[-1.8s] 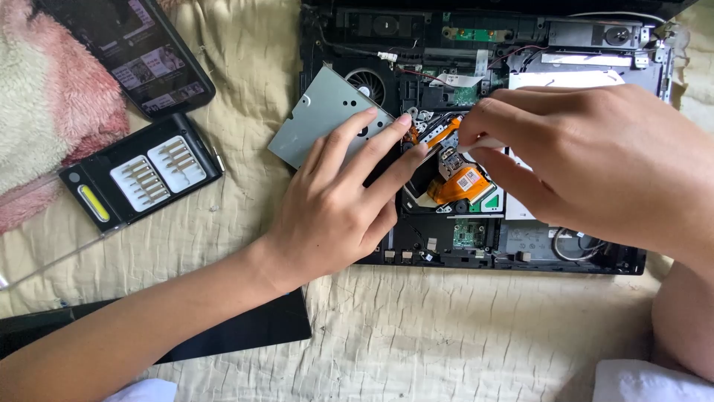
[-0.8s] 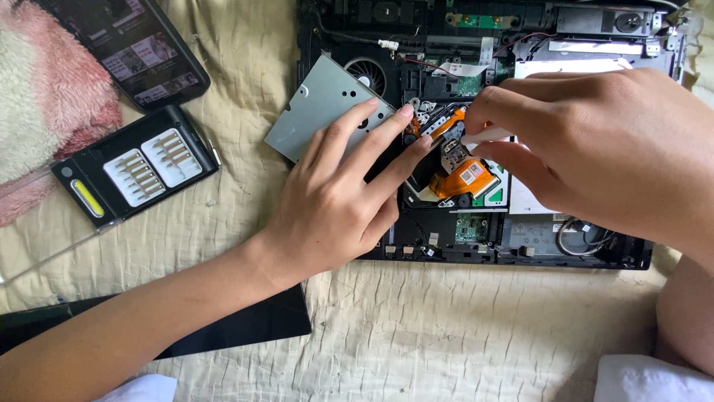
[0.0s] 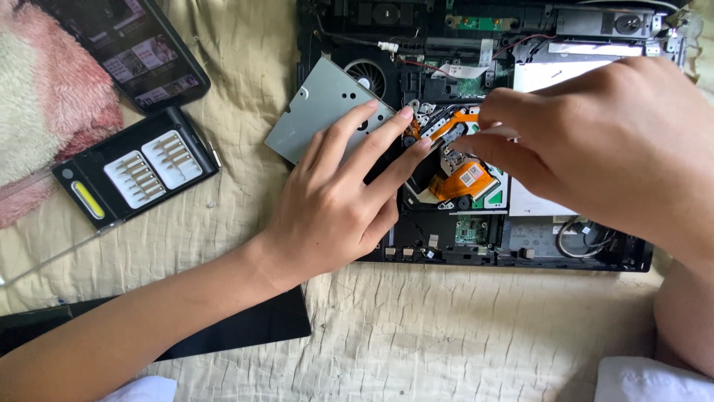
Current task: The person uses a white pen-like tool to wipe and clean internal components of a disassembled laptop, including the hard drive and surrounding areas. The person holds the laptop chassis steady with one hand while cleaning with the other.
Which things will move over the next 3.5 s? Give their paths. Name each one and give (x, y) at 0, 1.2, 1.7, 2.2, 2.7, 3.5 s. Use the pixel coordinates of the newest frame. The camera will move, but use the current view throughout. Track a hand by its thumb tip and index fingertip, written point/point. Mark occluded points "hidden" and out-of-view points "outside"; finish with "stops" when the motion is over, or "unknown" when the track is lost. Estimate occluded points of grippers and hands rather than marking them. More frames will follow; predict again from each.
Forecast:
white pen-like tool: (498, 132) (471, 169) (479, 156) (476, 155) (497, 142) (495, 142)
right hand: (469, 145)/(508, 131) (479, 163)/(479, 165) (459, 171)/(467, 147) (479, 158)/(465, 148) (464, 153)/(497, 147) (470, 139)/(484, 128)

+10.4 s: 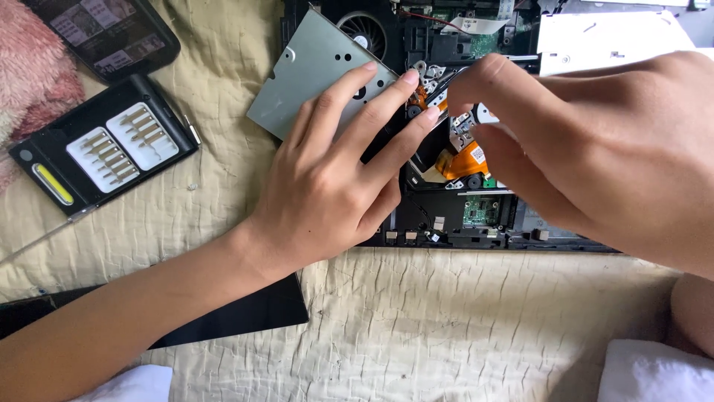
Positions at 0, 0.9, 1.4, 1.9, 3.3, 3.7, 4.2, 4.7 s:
white pen-like tool: (502, 128) (496, 108) (509, 109) (489, 124) (472, 134) (473, 131) hidden hidden
right hand: (488, 118)/(474, 94) (478, 114)/(491, 109) (483, 129)/(493, 113) (483, 133)/(489, 122) (451, 141)/(479, 132) (460, 132)/(481, 118) (476, 119)/(516, 127) (466, 132)/(526, 138)

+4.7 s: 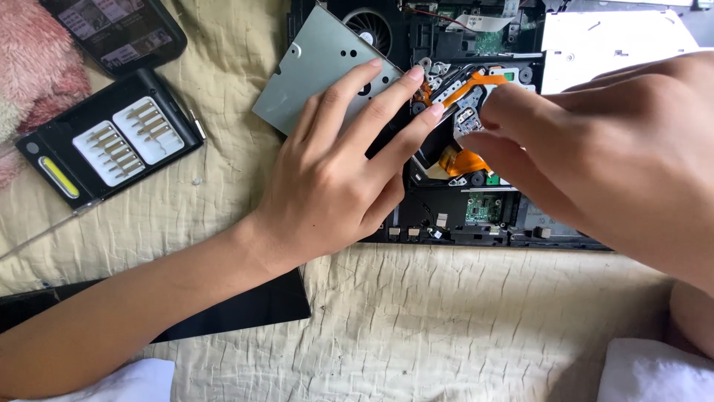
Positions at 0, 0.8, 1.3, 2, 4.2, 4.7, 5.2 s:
white pen-like tool: hidden (482, 149) (475, 139) (489, 139) hidden (502, 131) (497, 129)
right hand: (469, 130)/(530, 136) (476, 147)/(499, 142) (457, 150)/(500, 139) (471, 145)/(491, 130) unknown

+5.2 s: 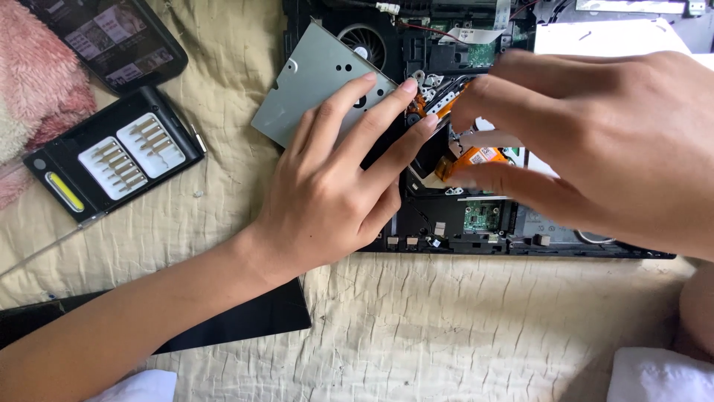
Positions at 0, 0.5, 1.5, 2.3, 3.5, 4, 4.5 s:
white pen-like tool: (491, 138) (509, 118) (509, 119) (522, 112) (508, 116) stops
right hand: (452, 175)/(473, 126) (498, 121)/(474, 95) (472, 135)/(491, 109) (479, 130)/(503, 104) (479, 135)/(501, 115) (477, 132)/(499, 114) (478, 128)/(498, 114)

